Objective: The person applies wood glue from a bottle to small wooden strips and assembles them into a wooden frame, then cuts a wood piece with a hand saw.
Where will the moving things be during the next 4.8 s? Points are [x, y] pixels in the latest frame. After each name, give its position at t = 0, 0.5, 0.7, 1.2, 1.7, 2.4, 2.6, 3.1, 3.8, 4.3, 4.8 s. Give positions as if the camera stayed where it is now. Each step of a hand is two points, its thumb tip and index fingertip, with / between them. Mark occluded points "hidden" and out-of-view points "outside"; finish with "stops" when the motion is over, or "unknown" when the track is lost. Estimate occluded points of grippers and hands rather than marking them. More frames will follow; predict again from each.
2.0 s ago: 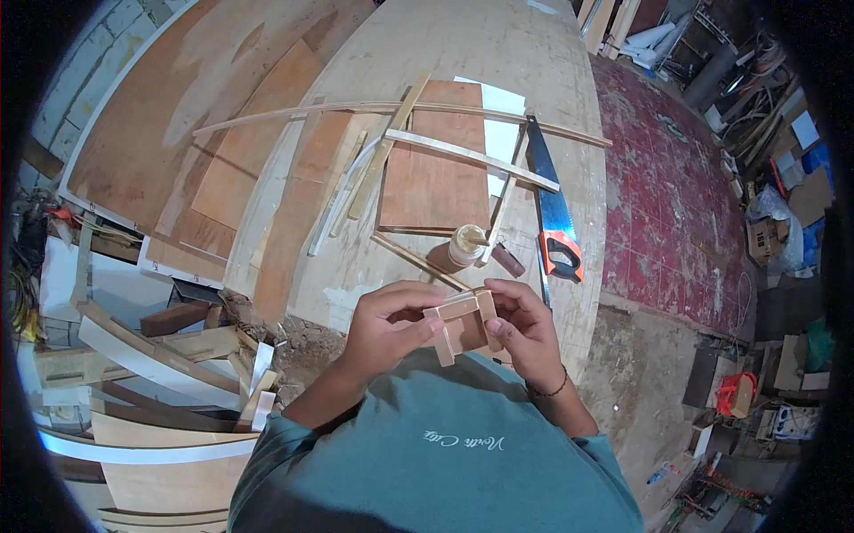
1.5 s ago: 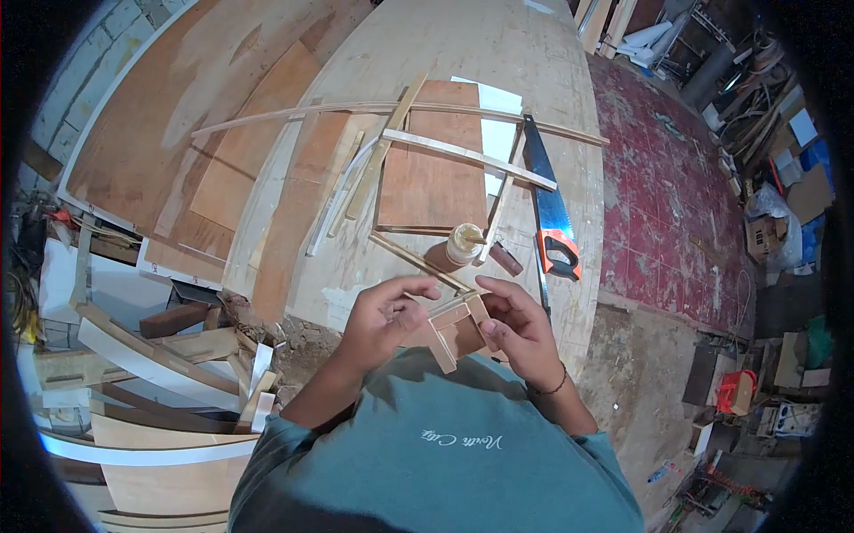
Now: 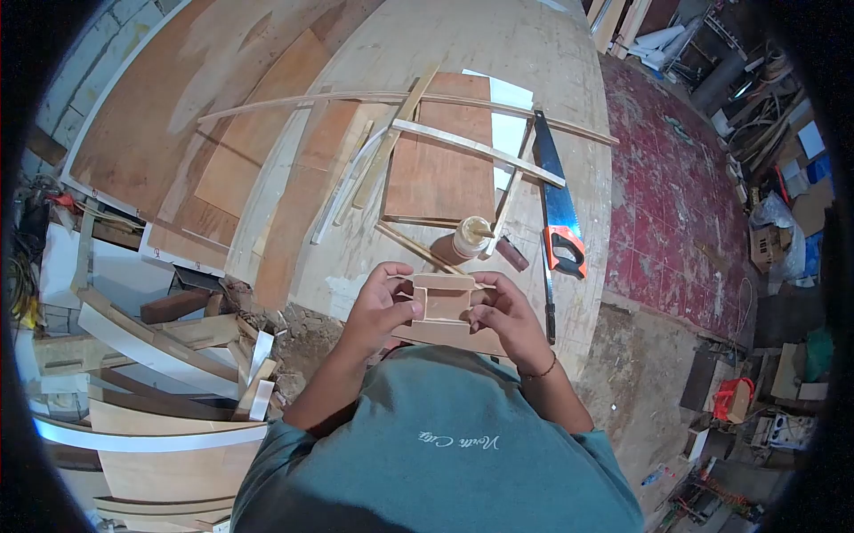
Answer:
small wooden box frame: [443, 301] [400, 314] [365, 300] [341, 285] [389, 274] [409, 287] [414, 287] [432, 308] [436, 310] [439, 308] [443, 305]
short wooden block: hidden hidden hidden hidden hidden [479, 276] [485, 258] [467, 304] stops
left hand: [421, 305]/[412, 271] [378, 309]/[392, 299] [357, 303]/[365, 294] [320, 283]/[336, 273] [369, 277]/[382, 259] [380, 299]/[396, 268] [384, 295]/[398, 269] [407, 319]/[421, 287] [412, 316]/[427, 288] [410, 312]/[430, 286] [417, 312]/[433, 283]
right hand: [478, 306]/[472, 279] [426, 303]/[417, 297] [446, 288]/[449, 276] [500, 274]/[509, 266] [471, 295]/[472, 286] [478, 281]/[474, 268] [496, 263]/[485, 246] [481, 309]/[477, 272] [466, 315]/[467, 288] [469, 316]/[473, 298] [476, 301]/[479, 288]

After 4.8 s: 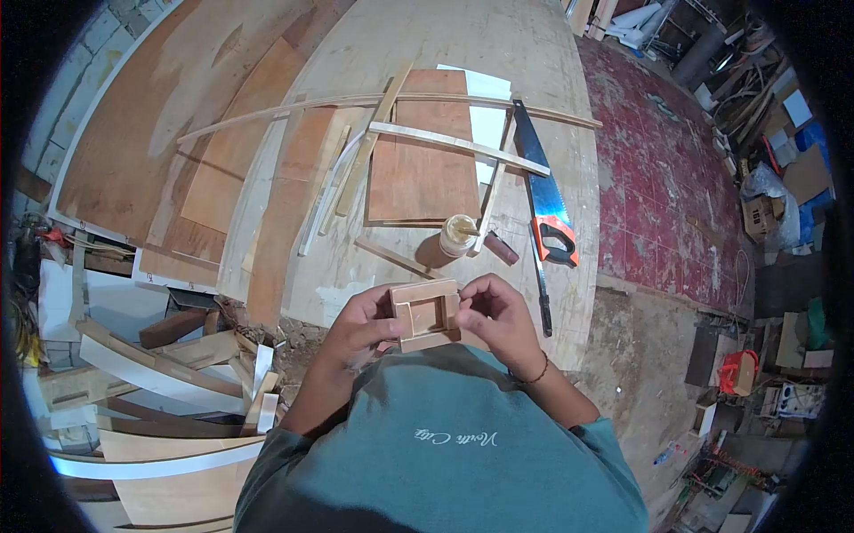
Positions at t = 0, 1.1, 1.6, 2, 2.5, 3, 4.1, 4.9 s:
small wooden box frame: [427, 314] [428, 315] [426, 318] [421, 302] [411, 299] [397, 295] [387, 286] [387, 286]
short wooden block: [452, 310] [460, 314] [452, 318] [460, 292] [433, 296] [419, 291] [442, 300] [426, 301]
left hand: [401, 325]/[416, 292] [400, 319]/[417, 290] [398, 321]/[417, 294] [391, 300]/[412, 281] [385, 296]/[404, 279] [366, 287]/[388, 274] [415, 296]/[426, 271] [431, 316]/[427, 287]
right hand: [461, 307]/[463, 294] [473, 313]/[468, 295] [461, 319]/[463, 300] [474, 290]/[464, 282] [439, 306]/[437, 286] [421, 299]/[424, 278] [453, 302]/[442, 280] [439, 314]/[434, 293]

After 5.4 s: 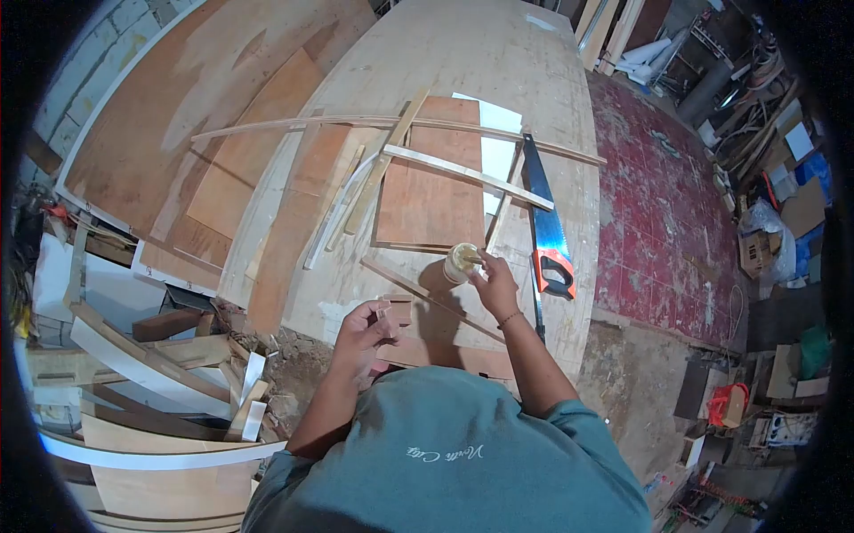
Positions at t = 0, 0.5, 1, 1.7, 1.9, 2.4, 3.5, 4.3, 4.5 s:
short wooden block: [382, 318] [381, 313] [444, 309] [463, 331] [461, 329] [456, 321] [457, 333] stops
wooden glue spreader stick: [474, 260] [497, 258] [542, 306] [545, 334] [545, 331] [554, 330] [479, 316] [486, 310] [484, 308]
left hand: [390, 321]/[391, 306] [376, 314]/[379, 294] [439, 312]/[449, 282] [457, 349]/[468, 303] [455, 344]/[464, 299] [442, 329]/[459, 289] [441, 322]/[460, 312] [444, 325]/[465, 312] [447, 326]/[468, 315]
right hand: [473, 274]/[481, 254] [520, 259]/[517, 259] [605, 307]/[587, 301] [605, 339]/[585, 327] [604, 339]/[585, 326] [613, 343]/[600, 329] [518, 346]/[501, 339] [526, 336]/[494, 343] [525, 335]/[491, 347]

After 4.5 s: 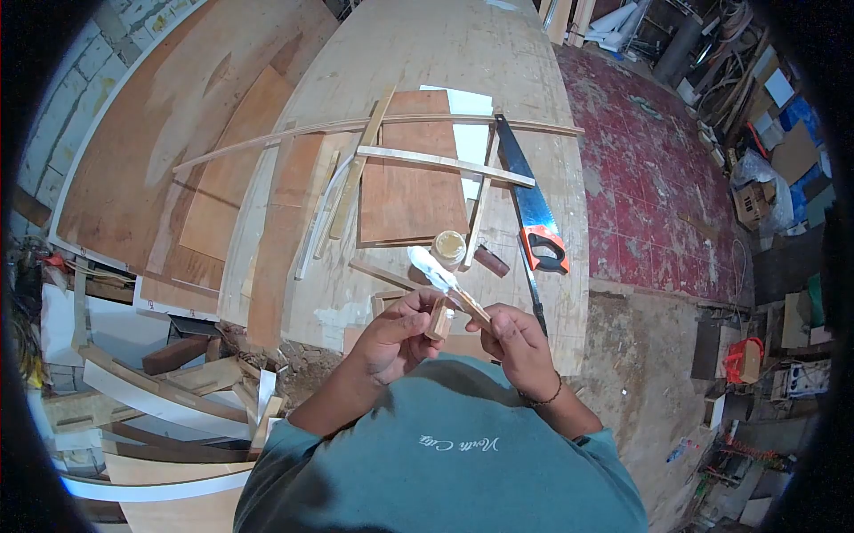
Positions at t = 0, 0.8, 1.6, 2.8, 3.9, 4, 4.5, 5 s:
wooden glue spreader stick: [455, 290] [447, 301] [439, 307] [454, 293] [422, 353] [428, 349] [482, 297] [466, 308]
left hand: [421, 312]/[443, 299] [417, 311]/[438, 299] [418, 306]/[436, 299] [420, 309]/[442, 300] [424, 307]/[444, 296] [421, 308]/[443, 295] [410, 321]/[431, 294] [423, 329]/[446, 305]
right hand: [501, 313]/[470, 329] [483, 330]/[484, 323] [480, 333]/[473, 318] [489, 326]/[489, 305] [469, 367]/[465, 349] [474, 365]/[472, 346] [517, 331]/[515, 311] [501, 341]/[500, 322]

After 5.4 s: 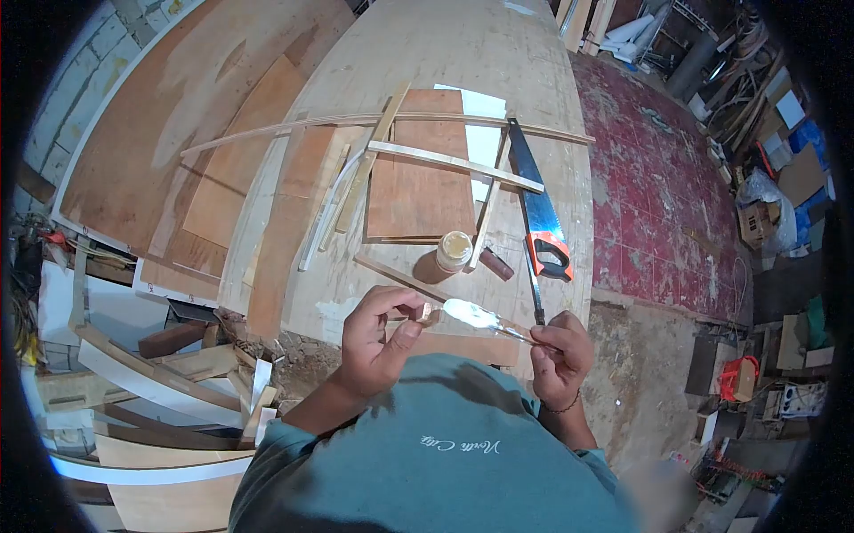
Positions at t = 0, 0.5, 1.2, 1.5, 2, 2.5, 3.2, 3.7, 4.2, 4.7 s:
short wooden block: [418, 312] [424, 316] [442, 325] [450, 354] [448, 355] [448, 348] [452, 339] [447, 337] [447, 349] [462, 345]
wooden glue spreader stick: [496, 325] [493, 328] [497, 322] [450, 330] [444, 325] [449, 326] [442, 346] [499, 317] [491, 309] [459, 312]
left hand: [416, 328]/[410, 296] [418, 330]/[413, 300] [431, 337]/[419, 302] [436, 351]/[439, 314] [439, 338]/[441, 319] [434, 332]/[430, 313] [431, 339]/[425, 320] [433, 336]/[428, 307] [435, 349]/[439, 303] [453, 355]/[444, 304]
right hand: [533, 348]/[536, 331] [532, 350]/[535, 336] [533, 347]/[536, 331] [502, 344]/[488, 332] [494, 341]/[480, 330] [499, 342]/[486, 332] [494, 356]/[489, 340] [533, 346]/[515, 317] [511, 346]/[484, 330] [506, 345]/[475, 317]

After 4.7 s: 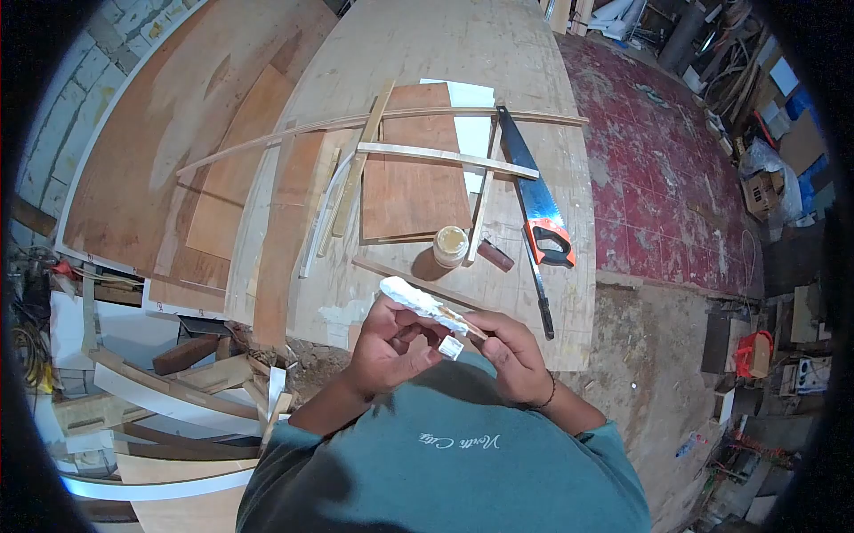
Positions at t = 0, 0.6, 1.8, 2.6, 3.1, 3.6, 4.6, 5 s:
short wooden block: [447, 346] [448, 331] [410, 292] [394, 275] [392, 277] [403, 280] [387, 280] [404, 289]
wooden glue spreader stick: [439, 313] [461, 308] [466, 277] [447, 291] [433, 297] [466, 286] [465, 306] [464, 311]
left hand: [437, 357]/[426, 305] [436, 345]/[428, 305] [395, 305]/[418, 275] [384, 288]/[388, 255] [390, 291]/[390, 256] [391, 291]/[396, 260] [380, 293]/[372, 256] [390, 300]/[403, 271]
right hand: [489, 345]/[458, 317] [502, 348]/[475, 320] [478, 318]/[475, 317] [460, 332]/[465, 325] [455, 334]/[461, 324] [477, 329]/[471, 324] [497, 333]/[504, 324] [497, 335]/[502, 325]

